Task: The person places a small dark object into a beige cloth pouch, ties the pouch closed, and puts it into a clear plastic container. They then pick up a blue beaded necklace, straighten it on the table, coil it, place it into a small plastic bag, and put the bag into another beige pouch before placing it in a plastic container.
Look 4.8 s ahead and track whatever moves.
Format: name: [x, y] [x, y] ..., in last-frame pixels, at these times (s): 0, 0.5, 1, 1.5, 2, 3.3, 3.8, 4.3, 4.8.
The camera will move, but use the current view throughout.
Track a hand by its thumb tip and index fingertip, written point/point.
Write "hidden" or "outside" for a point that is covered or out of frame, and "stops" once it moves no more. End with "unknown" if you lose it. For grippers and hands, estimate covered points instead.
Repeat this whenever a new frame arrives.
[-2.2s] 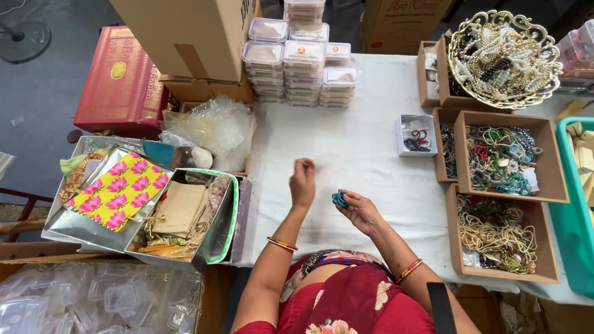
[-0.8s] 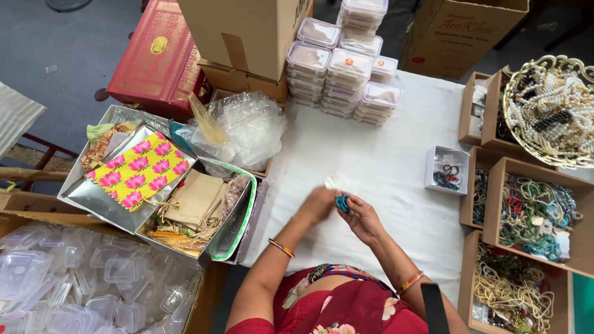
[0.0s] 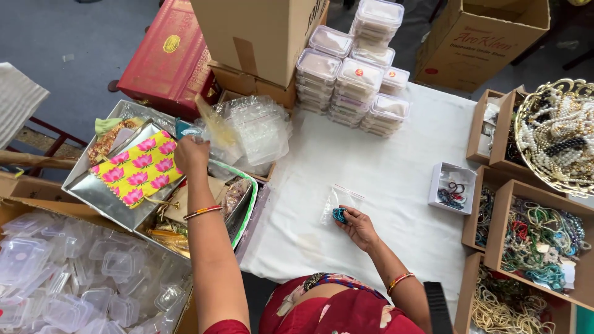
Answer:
blue beaded necklace: [339, 215] [341, 213] [341, 211] [342, 212] [342, 212] [343, 214] [349, 206] [354, 233] [366, 229]
small clear zip bag: [342, 203] [342, 203] [342, 203] [342, 203] [342, 203] [342, 203] [342, 203] [349, 210] [363, 210]
left hand: [211, 146]/[196, 144] [287, 141]/[279, 142] [225, 122]/[204, 127] [236, 123]/[230, 113] [231, 142]/[222, 131] [257, 166]/[250, 139] [330, 166]/[325, 162] [360, 208]/[355, 197] [356, 214]/[359, 205]
right hand: [345, 211]/[339, 205] [347, 210]/[341, 204] [348, 209]/[342, 203] [350, 209]/[343, 203] [348, 210]/[342, 204] [349, 210]/[343, 204] [356, 203]/[350, 197] [361, 231]/[357, 225] [373, 228]/[368, 221]

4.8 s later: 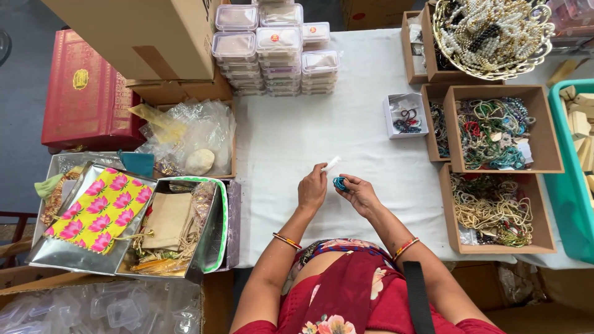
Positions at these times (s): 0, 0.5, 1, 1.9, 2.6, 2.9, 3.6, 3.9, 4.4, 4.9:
blue beaded necklace: [341, 184] [337, 185] [338, 185] [314, 151] [328, 125] [327, 130] [326, 146] [334, 151] [342, 155] [341, 156]
small clear zip bag: [329, 167] [329, 179] [331, 178] [318, 151] [325, 134] [327, 140] [327, 149] [337, 154] [343, 154] [342, 153]
left hand: [324, 173]/[323, 164] [329, 184]/[329, 174] [324, 178]/[319, 178] [307, 154]/[318, 145] [304, 155]/[309, 141] [309, 157]/[317, 142] [319, 147]/[314, 139] [320, 152]/[315, 143] [181, 236]/[161, 226] [183, 247]/[160, 233]
right hand: [345, 180]/[339, 175] [341, 179]/[335, 175] [337, 177]/[335, 176] [328, 150]/[324, 142] [342, 148]/[334, 141] [336, 157]/[334, 152] [341, 150]/[333, 134] [336, 149]/[339, 146] [346, 150]/[350, 151] [344, 152]/[349, 152]

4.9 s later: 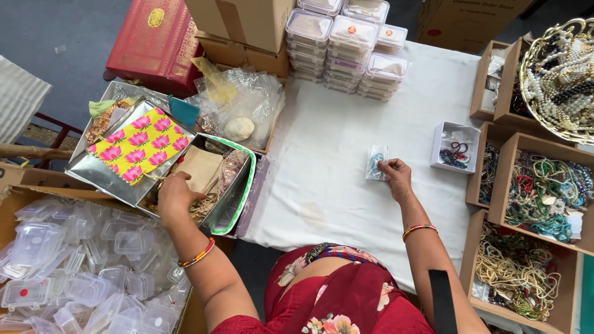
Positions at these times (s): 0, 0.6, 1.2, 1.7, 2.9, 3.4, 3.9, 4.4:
blue beaded necklace: [376, 164] [379, 163] [379, 159] [379, 150] hidden hidden hidden hidden
small clear zip bag: [377, 162] [379, 162] [379, 159] [379, 151] [368, 167] [372, 162] [363, 173] [357, 174]
beige cloth drawstring pouch: [199, 171] [221, 134] [333, 125] [345, 126] [359, 135] [359, 128] [358, 146] [358, 146]
left hand: [201, 195]/[185, 176] [199, 153]/[195, 149] [328, 149]/[326, 136] [348, 141]/[347, 140] [359, 154]/[370, 145] [359, 157]/[374, 149] [356, 164]/[365, 157] [348, 163]/[345, 152]
right hand: [380, 161]/[384, 163] [382, 160]/[387, 162] [382, 159]/[386, 160] [379, 152]/[383, 152] [367, 157]/[372, 156] [375, 156]/[384, 151] [370, 164]/[375, 161] [358, 169]/[362, 168]

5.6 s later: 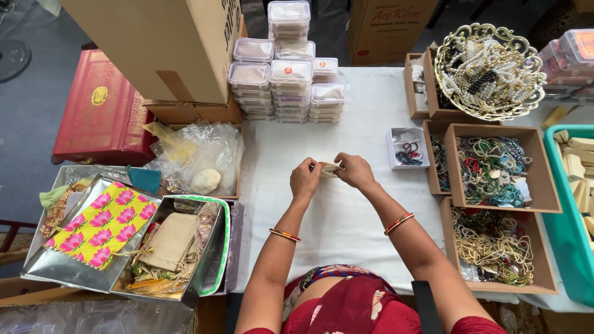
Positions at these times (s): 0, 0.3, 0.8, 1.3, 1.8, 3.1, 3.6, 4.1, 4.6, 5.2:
beige cloth drawstring pouch: [328, 170] [328, 162] [335, 144] [335, 165] [337, 170] [332, 171] [330, 181] [331, 186] [327, 188] [333, 191]
left hand: [319, 162]/[317, 166] [318, 152]/[317, 156] [317, 159]/[309, 153] [320, 189]/[314, 177] [314, 193]/[311, 186] [327, 192]/[330, 169] [325, 178]/[327, 166] [324, 181]/[326, 166] [322, 182]/[321, 179] [327, 191]/[329, 185]
right hand: [336, 172]/[337, 162] [331, 178]/[332, 164] [356, 155]/[346, 152] [360, 179]/[359, 161] [366, 186]/[360, 183] [338, 188]/[336, 186] [335, 179]/[336, 181] [333, 186]/[336, 176] [340, 177]/[342, 173] [340, 175]/[341, 170]

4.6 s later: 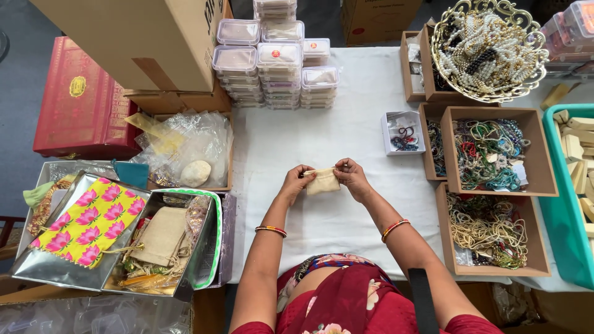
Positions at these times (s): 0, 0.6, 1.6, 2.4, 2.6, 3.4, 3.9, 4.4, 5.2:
beige cloth drawstring pouch: [322, 181] [327, 185] [324, 181] [328, 181] [332, 172] [328, 180] [328, 188] [330, 190] [330, 194]
left hand: [316, 175]/[315, 172] [321, 185]/[323, 178] [323, 180]/[324, 165] [325, 181]/[326, 176] [326, 177]/[314, 169] [316, 179]/[316, 167] [312, 185]/[316, 172] [322, 185]/[328, 172] [323, 195]/[320, 190]
right hand: [334, 170]/[337, 165] [335, 168]/[336, 162] [330, 178]/[339, 169] [330, 179]/[327, 166] [338, 168]/[338, 159] [330, 180]/[327, 172] [332, 186]/[331, 175] [332, 188]/[331, 177] [334, 197]/[326, 184]

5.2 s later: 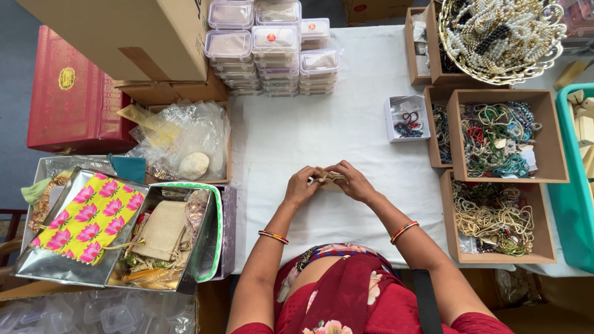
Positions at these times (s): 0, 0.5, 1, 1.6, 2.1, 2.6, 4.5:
beige cloth drawstring pouch: [330, 180] [332, 184] [333, 183] [328, 171] [325, 167] [323, 170] [351, 159]
left hand: [323, 181]/[319, 176] [321, 178]/[321, 172] [324, 174]/[324, 172] [321, 164]/[320, 161] [314, 156]/[313, 152] [320, 164]/[323, 168] unknown
right hand: [334, 183]/[326, 170] [336, 187]/[334, 181] [335, 179]/[338, 180] [333, 163]/[335, 154] [327, 164]/[324, 161] [335, 172]/[329, 163] [355, 165]/[351, 160]

